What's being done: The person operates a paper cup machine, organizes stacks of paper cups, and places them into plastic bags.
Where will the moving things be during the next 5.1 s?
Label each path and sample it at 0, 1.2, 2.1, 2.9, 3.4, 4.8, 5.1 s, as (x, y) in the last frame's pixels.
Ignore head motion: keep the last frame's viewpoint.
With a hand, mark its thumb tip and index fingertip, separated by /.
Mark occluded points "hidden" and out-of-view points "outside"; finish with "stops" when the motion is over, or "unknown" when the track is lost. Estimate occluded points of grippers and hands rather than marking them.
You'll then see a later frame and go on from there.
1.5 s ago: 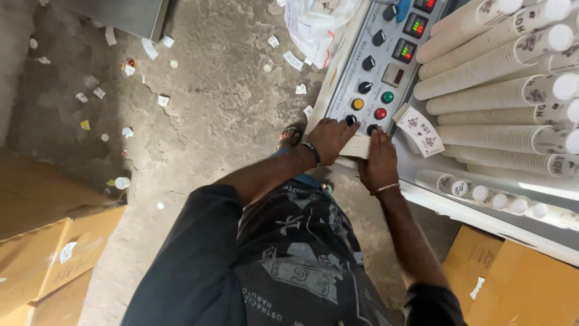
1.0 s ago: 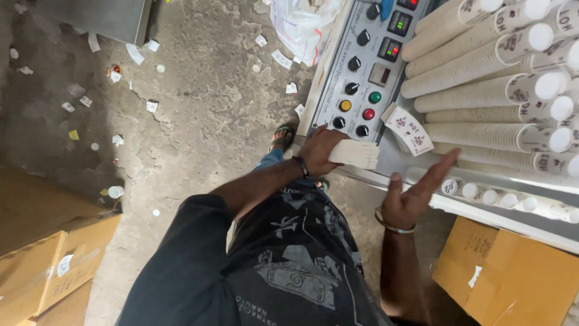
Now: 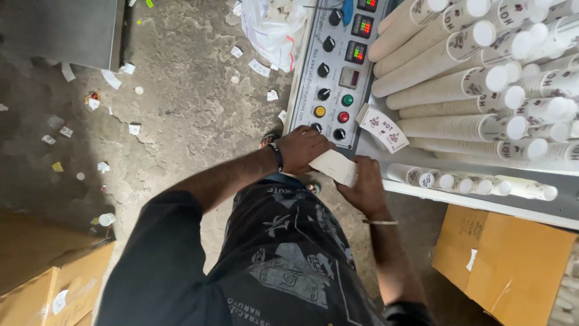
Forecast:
stack of paper cup blanks: (333, 167) outside hidden hidden hidden hidden hidden
stack of printed paper cup blanks: (383, 129) (396, 120) (399, 183) (348, 153) (331, 156) stops
left hand: (315, 166)/(328, 146) (373, 152)/(391, 110) (368, 220)/(398, 176) (337, 164)/(345, 141) (378, 138)/(399, 125) (390, 132)/(403, 124) (364, 168)/(389, 140)
right hand: (335, 179)/(349, 157) outside (376, 199)/(389, 158) (350, 177)/(385, 143) (362, 188)/(373, 168) (334, 187)/(345, 160) (376, 190)/(386, 170)

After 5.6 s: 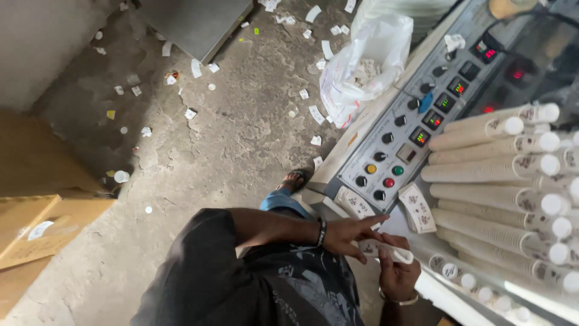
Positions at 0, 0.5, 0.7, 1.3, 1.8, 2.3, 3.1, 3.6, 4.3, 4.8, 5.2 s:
stack of printed paper cup blanks: (355, 205) (381, 207) (384, 209) (395, 218) (395, 218) (382, 206) (371, 205) (371, 205) (392, 210) (370, 204) (378, 202)
left hand: (362, 263)/(389, 233) (377, 203)/(395, 196) (402, 214)/(421, 208) (368, 244)/(398, 233) (357, 252)/(382, 215) (359, 212)/(375, 192) (398, 199)/(423, 181) (353, 267)/(387, 238) (376, 219)/(388, 199) (355, 204)/(372, 189) (399, 202)/(429, 194)
right hand: (385, 248)/(386, 237) (370, 229)/(402, 209) (351, 229)/(375, 208) (393, 245)/(419, 229) (387, 250)/(396, 237) (379, 227)/(417, 205) (378, 232)/(403, 216) (378, 252)/(388, 226) (382, 225)/(402, 203) (361, 220)/(384, 200) (354, 224)/(371, 205)

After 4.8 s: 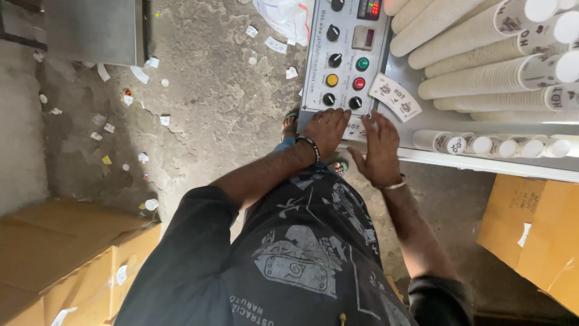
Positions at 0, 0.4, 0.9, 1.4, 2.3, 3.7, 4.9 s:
left hand: (340, 134)/(348, 110) (385, 108)/(414, 83) (367, 174)/(405, 157) (366, 195)/(376, 148) (347, 136)/(353, 103) (379, 193)/(386, 173) (381, 94)/(391, 76)
right hand: (349, 150)/(362, 118) (343, 158)/(351, 130) (398, 168)/(408, 140) (378, 171)/(376, 159) (352, 166)/(361, 130) (387, 171)/(388, 162) (351, 168)/(358, 134)

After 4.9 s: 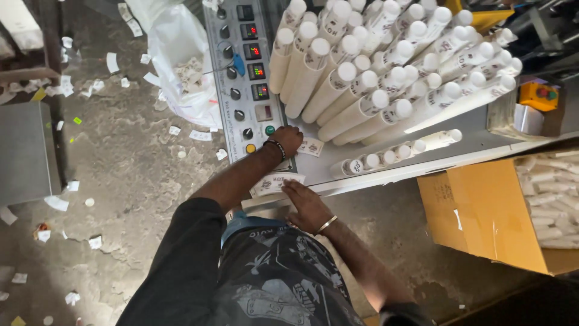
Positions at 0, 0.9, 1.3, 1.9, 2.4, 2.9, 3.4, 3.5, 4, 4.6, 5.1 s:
stack of printed paper cup blanks: (277, 184) (273, 181) (273, 181) (284, 181) (278, 192) (274, 184) (273, 180) (277, 182) (286, 198) (295, 189) (305, 199)
left hand: (295, 153)/(297, 138) (289, 219)/(304, 191) (290, 227)/(280, 181) (275, 198)/(274, 171) (267, 212)/(267, 179) (269, 199)/(264, 167) (273, 193)/(259, 167) (277, 192)/(263, 168) (273, 208)/(279, 180) (302, 202)/(302, 186) (303, 214)/(316, 184)
right hand: (289, 217)/(284, 187) (299, 208)/(297, 181) (294, 210)/(290, 197) (287, 214)/(288, 183) (282, 209)/(283, 176) (286, 194)/(280, 162) (301, 177)/(323, 119) (306, 174)/(328, 121) (289, 211)/(293, 186) (312, 203)/(307, 205) (324, 200)/(307, 186)

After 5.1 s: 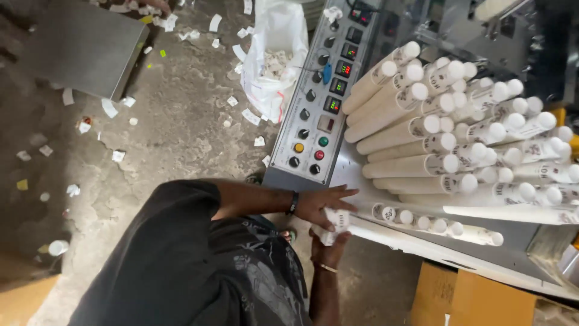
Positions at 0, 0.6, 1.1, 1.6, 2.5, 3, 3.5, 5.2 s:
stack of printed paper cup blanks: (333, 224) (304, 210) (304, 193) (306, 188) (308, 189) hidden hidden hidden
left hand: (327, 236)/(351, 215) (290, 222)/(327, 185) (292, 200)/(300, 180) (300, 197)/(302, 173) (291, 198)/(309, 166) (255, 162)/(238, 139) (246, 158)/(227, 136) (297, 229)/(282, 221)
right hand: (350, 234)/(337, 213) (304, 221)/(319, 204) (312, 206)/(322, 175) (340, 200)/(383, 185) (314, 209)/(322, 182) unknown

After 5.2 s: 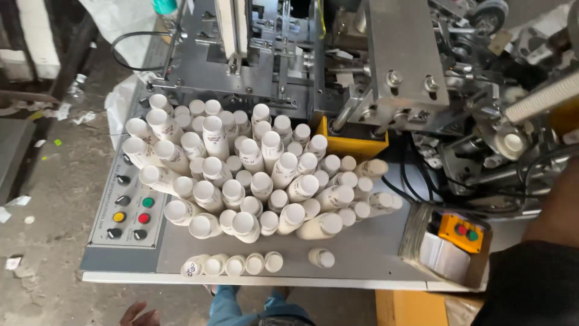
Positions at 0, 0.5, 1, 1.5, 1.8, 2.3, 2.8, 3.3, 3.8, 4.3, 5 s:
long stack of paper cups: (545, 98) (448, 173) (325, 269) outside outside outside outside outside outside outside outside
short stack of paper cups: (321, 258) (321, 258) (321, 258) (321, 258) (321, 258) (321, 258) (302, 259) (275, 266) stops
short stack of paper cups: hidden hidden hidden hidden hidden hidden hidden hidden outside (305, 255) (287, 275)
left hand: (157, 305)/(142, 298) outside outside/(65, 324) outside outside outside/(287, 300) outside/(283, 297) (284, 319)/(272, 288) outside outside/(280, 325) outside/(278, 323)

